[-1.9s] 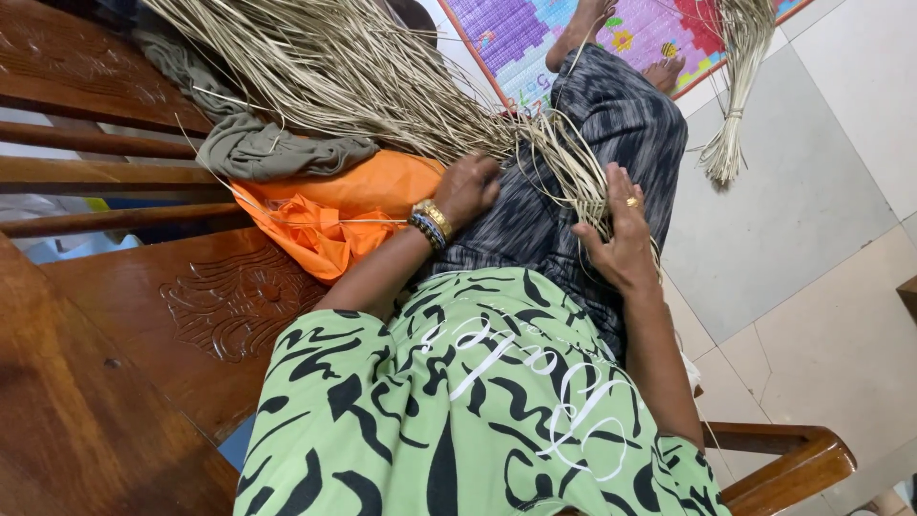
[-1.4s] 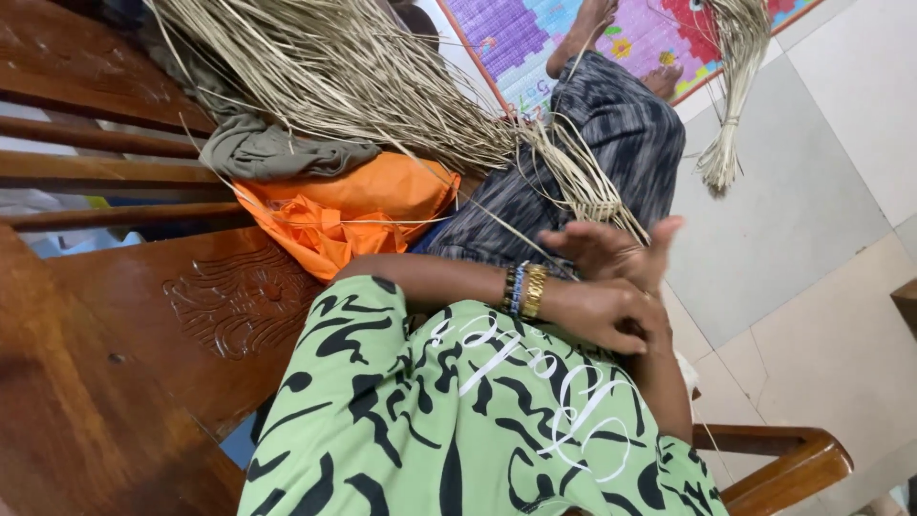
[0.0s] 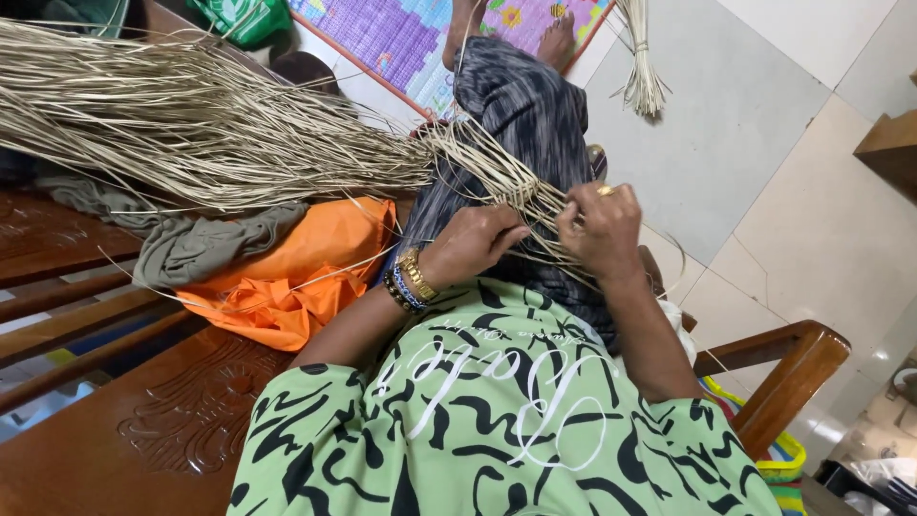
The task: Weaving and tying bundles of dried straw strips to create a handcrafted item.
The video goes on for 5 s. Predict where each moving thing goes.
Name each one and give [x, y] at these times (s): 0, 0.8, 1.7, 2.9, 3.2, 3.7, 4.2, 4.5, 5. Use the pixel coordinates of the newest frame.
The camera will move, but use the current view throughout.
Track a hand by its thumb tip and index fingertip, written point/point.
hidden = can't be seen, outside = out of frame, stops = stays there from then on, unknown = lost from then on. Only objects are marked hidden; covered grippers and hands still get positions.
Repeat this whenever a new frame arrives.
single dried straw strip: [545, 225] [573, 186] [573, 149] [566, 133] [589, 110] [577, 140] [585, 170] stops
left hand: [528, 228]/[523, 233] [482, 199]/[486, 217] outside [364, 109]/[379, 118] [300, 28]/[300, 30] [528, 215]/[521, 175] [525, 210]/[485, 201] [527, 192]/[510, 197] [509, 199]/[501, 200]
right hand: [573, 205]/[569, 202] [651, 177]/[653, 178] [815, 194]/[806, 193] [807, 133]/[799, 163] [857, 177]/[863, 176] [570, 180]/[569, 182] [550, 177]/[561, 186] [537, 176]/[549, 186] [531, 177]/[543, 186]

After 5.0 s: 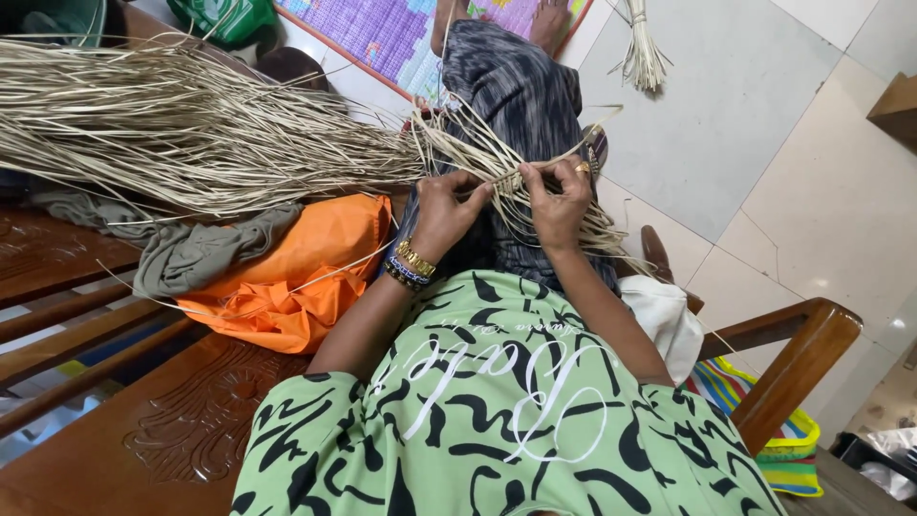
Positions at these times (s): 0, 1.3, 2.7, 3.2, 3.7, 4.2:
single dried straw strip: [570, 151] [551, 152] hidden hidden hidden hidden
left hand: [496, 189]/[489, 190] [487, 185]/[488, 191] [492, 185]/[493, 188] [497, 186]/[497, 185] [501, 183]/[504, 183] [507, 184]/[505, 176]
right hand: [518, 165]/[531, 174] [525, 190]/[537, 193] [509, 201]/[496, 172] [488, 182]/[504, 177] [508, 207]/[504, 198] [495, 167]/[491, 149]

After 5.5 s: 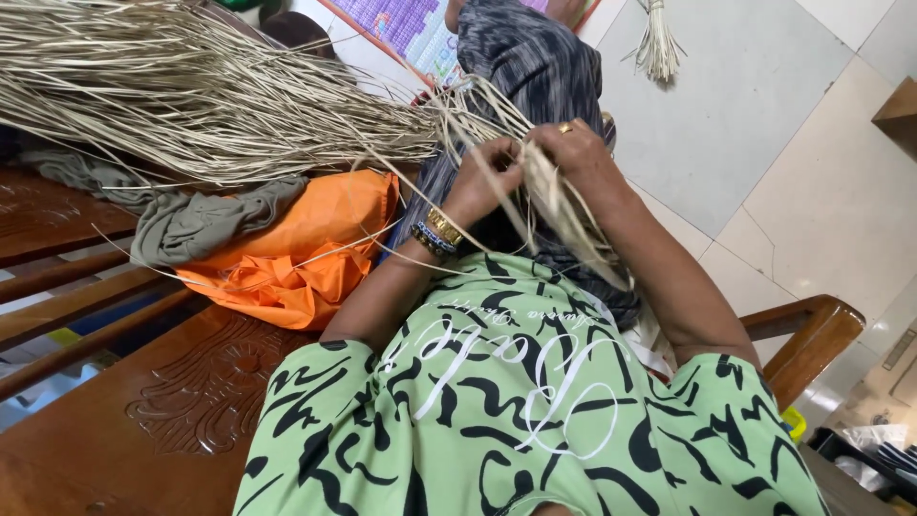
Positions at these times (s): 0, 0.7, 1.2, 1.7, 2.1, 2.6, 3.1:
partly woven straw piece: [530, 158] [532, 167] [527, 172] [532, 172] [536, 175] [538, 174] [540, 181]
left hand: [537, 170]/[528, 169] [538, 174]/[531, 169] [529, 172]/[534, 172] [523, 193]/[518, 186] [548, 170]/[540, 185] [544, 172]/[546, 171] [549, 188]/[526, 190]
right hand: [532, 153]/[530, 140] [538, 165]/[536, 162] [541, 191]/[535, 181] [538, 173]/[538, 165] [545, 179]/[548, 170] [551, 189]/[549, 184] [547, 167]/[548, 148]

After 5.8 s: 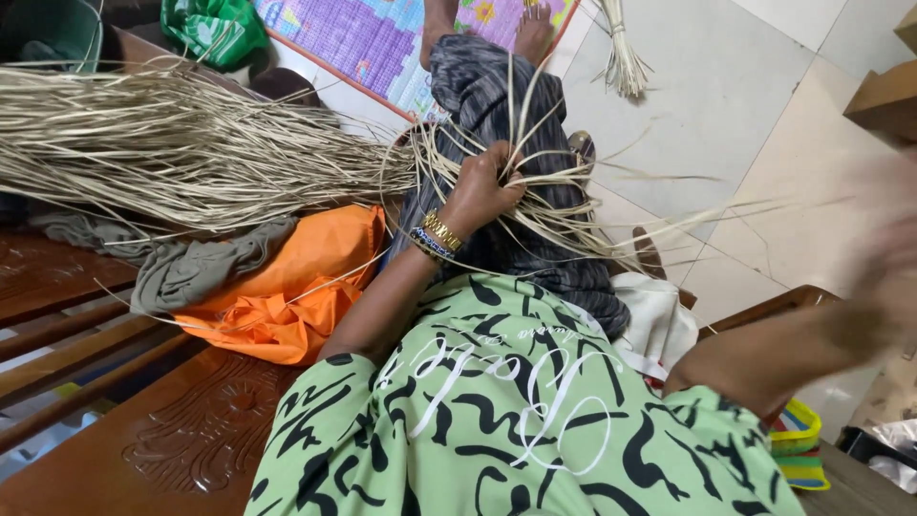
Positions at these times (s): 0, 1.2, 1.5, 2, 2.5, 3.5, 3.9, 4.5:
single dried straw strip: hidden hidden hidden hidden [443, 258] [432, 228] [508, 236] [602, 135]
right hand: [774, 267]/[713, 250] [502, 216]/[536, 213] [507, 211]/[545, 191] [590, 197]/[548, 192] [634, 177]/[537, 236] [528, 207]/[518, 202] [542, 213]/[535, 217] [690, 129]/[687, 129]

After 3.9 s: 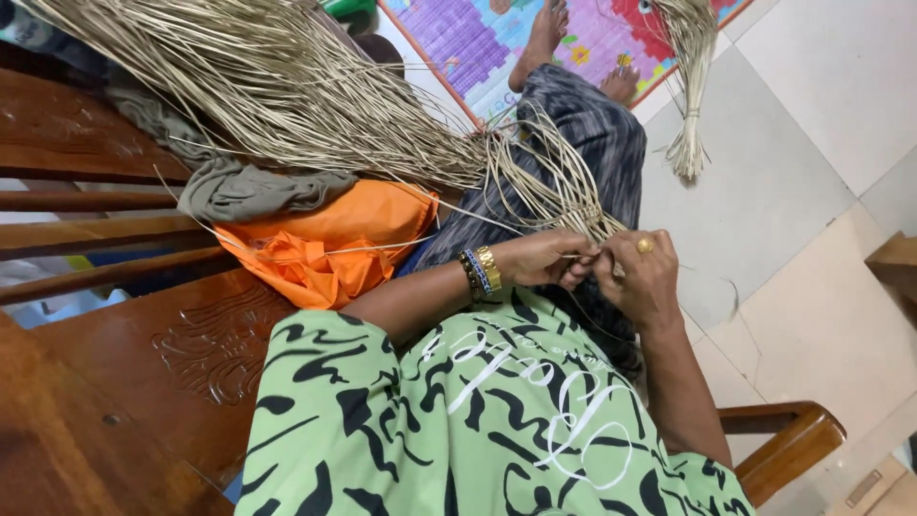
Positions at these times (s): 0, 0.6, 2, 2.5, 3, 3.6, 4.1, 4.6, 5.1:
single dried straw strip: [573, 257] [695, 195] [657, 175] [605, 128] [749, 198] [631, 165] [727, 272] [680, 176] [679, 179]
left hand: [598, 246]/[586, 256] [622, 188]/[602, 200] [609, 170]/[609, 191] [491, 56]/[505, 79] [630, 57]/[621, 85] [549, 150]/[552, 149] unknown
right hand: [612, 246]/[607, 248] [763, 218]/[761, 218] [707, 169]/[710, 166] [735, 202]/[729, 207] [728, 202]/[731, 207] [736, 187]/[733, 206] [863, 284]/[852, 276] [601, 206]/[610, 210] [600, 207]/[611, 214]

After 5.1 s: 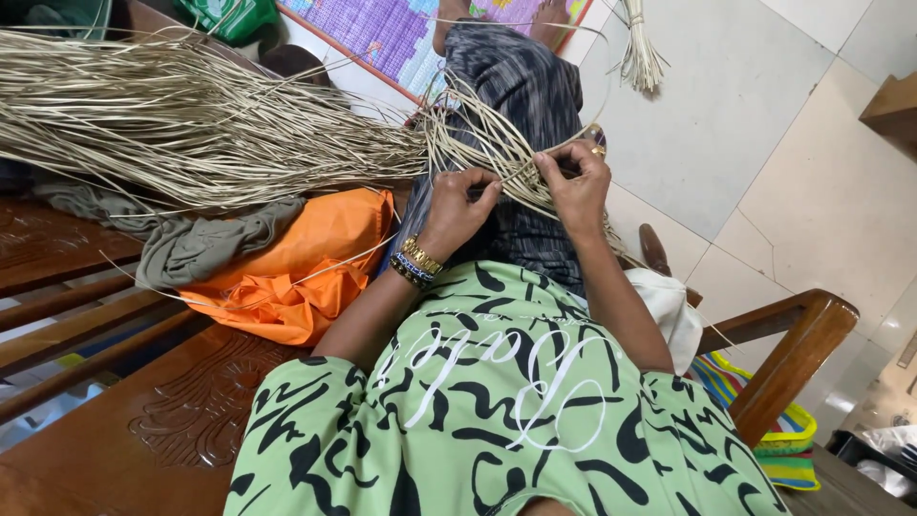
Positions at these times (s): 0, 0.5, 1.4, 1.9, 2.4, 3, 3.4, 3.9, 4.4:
partly woven straw piece: [521, 179] [523, 176] [511, 172] [517, 173] [520, 168] [520, 176] [519, 168] [522, 156] [525, 161]
single dried straw strip: [602, 103] [572, 118] hidden hidden hidden hidden hidden hidden hidden
left hand: [500, 184]/[503, 182] [500, 178]/[503, 178] [500, 181]/[500, 187] [509, 184]/[505, 185] [512, 178]/[509, 177] [515, 169]/[520, 170] [509, 173]/[514, 172] [512, 177]/[508, 172] [518, 186]/[517, 185]
right hand: [533, 156]/[546, 160] [543, 199]/[556, 190] [500, 186]/[499, 171] [506, 167]/[510, 164] [511, 163]/[509, 149] [522, 182]/[518, 172] [516, 167]/[519, 154] [514, 161]/[517, 143] [518, 158]/[525, 154]

